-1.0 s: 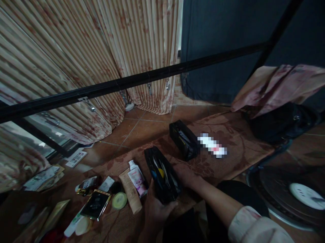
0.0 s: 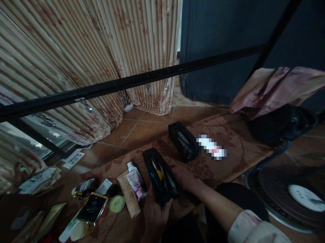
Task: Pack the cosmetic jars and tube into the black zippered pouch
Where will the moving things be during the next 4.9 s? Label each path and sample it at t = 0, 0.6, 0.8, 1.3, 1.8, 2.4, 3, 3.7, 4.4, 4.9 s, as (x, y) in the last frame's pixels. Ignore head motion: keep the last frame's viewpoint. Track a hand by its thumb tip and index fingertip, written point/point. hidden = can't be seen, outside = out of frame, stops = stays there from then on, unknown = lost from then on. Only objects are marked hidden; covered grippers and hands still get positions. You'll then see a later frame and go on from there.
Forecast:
right hand: (171, 177)/(170, 181) (171, 176)/(169, 181) (170, 178)/(167, 181) (172, 180)/(169, 182) (172, 181)/(169, 181) (172, 181)/(171, 184) (173, 181)/(171, 183) (172, 162)/(169, 163) (167, 210)/(161, 191) (165, 203)/(164, 192)

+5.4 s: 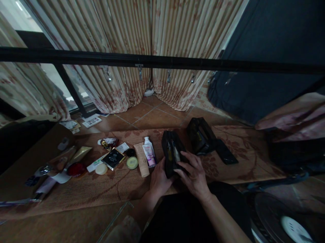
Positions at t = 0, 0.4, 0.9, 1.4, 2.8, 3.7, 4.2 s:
left hand: (175, 175)/(168, 158) (173, 176)/(167, 159) (172, 179)/(171, 175) (171, 177)/(174, 176) stops
right hand: (177, 170)/(176, 163) (176, 175)/(170, 165) (178, 175)/(170, 167) (178, 175)/(170, 170) (177, 170)/(174, 170) stops

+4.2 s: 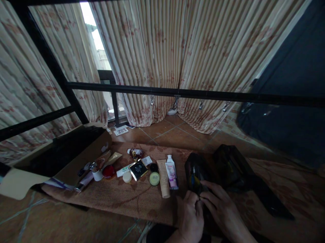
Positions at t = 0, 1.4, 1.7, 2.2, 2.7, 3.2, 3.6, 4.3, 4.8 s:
black mesh zippered pouch with yellow item inside: (198, 177) (200, 177) (200, 177) (200, 177) (200, 177) (204, 180) (206, 180) (207, 173) (206, 173)
left hand: (198, 203)/(202, 207) (199, 200)/(203, 204) (196, 203)/(201, 205) (196, 209)/(196, 202) (195, 205)/(199, 206) (197, 206)/(195, 200) (205, 204)/(201, 189) (219, 200)/(229, 202) (222, 200)/(227, 206)
right hand: (204, 199)/(201, 198) (205, 197)/(202, 197) (205, 197)/(202, 196) (206, 198)/(203, 195) (205, 200)/(205, 191) (237, 203)/(232, 197) (224, 208)/(223, 199) (221, 202)/(217, 202) (219, 202)/(214, 204)

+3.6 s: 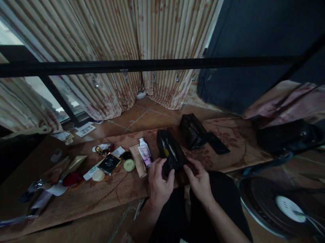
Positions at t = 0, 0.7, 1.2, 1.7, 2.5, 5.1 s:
black mesh zippered pouch with yellow item inside: (171, 151) (170, 145) (170, 145) (170, 145) (169, 152) (178, 134)
left hand: (171, 170)/(167, 160) (181, 162)/(188, 161) (183, 161)/(187, 164) (184, 161)/(186, 165) (169, 176)/(158, 155) (179, 150)/(174, 136)
right hand: (186, 166)/(185, 160) (183, 163)/(181, 164) (182, 163)/(180, 166) (181, 167)/(180, 169) (178, 174)/(179, 165) (185, 156)/(184, 158)

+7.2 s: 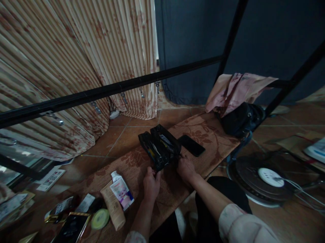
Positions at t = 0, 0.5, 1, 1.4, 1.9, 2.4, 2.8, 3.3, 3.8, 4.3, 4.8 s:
left hand: (159, 172)/(156, 172) (159, 171)/(157, 171) (158, 170)/(159, 171) (159, 171)/(160, 171) (159, 172)/(157, 168) (162, 168)/(149, 158) (160, 168)/(149, 157) (161, 194)/(156, 178) (159, 214)/(158, 196) (158, 217)/(158, 199) (158, 218)/(158, 198)
right hand: (180, 163)/(177, 160) (177, 171)/(173, 166) (170, 170)/(167, 165) (175, 173)/(171, 165) (174, 176)/(170, 169) (170, 175)/(168, 171) (170, 175)/(166, 170) (170, 187)/(165, 178) (172, 200)/(164, 190) (172, 206)/(164, 196) (172, 207)/(163, 198)

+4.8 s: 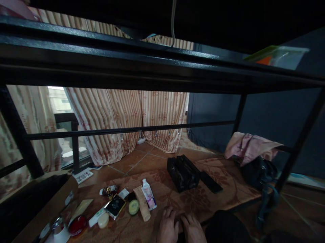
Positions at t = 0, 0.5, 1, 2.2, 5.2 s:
black mesh zippered pouch: (36, 194) (36, 194) (36, 194) (36, 194) (50, 180)
left hand: (176, 225)/(177, 212) (176, 225)/(177, 212) (177, 227)/(179, 215) (139, 201)/(133, 194) (45, 203)/(33, 201)
right hand: (187, 227)/(180, 218) (187, 227)/(179, 219) (188, 228)/(181, 223) (166, 201)/(165, 199) unknown

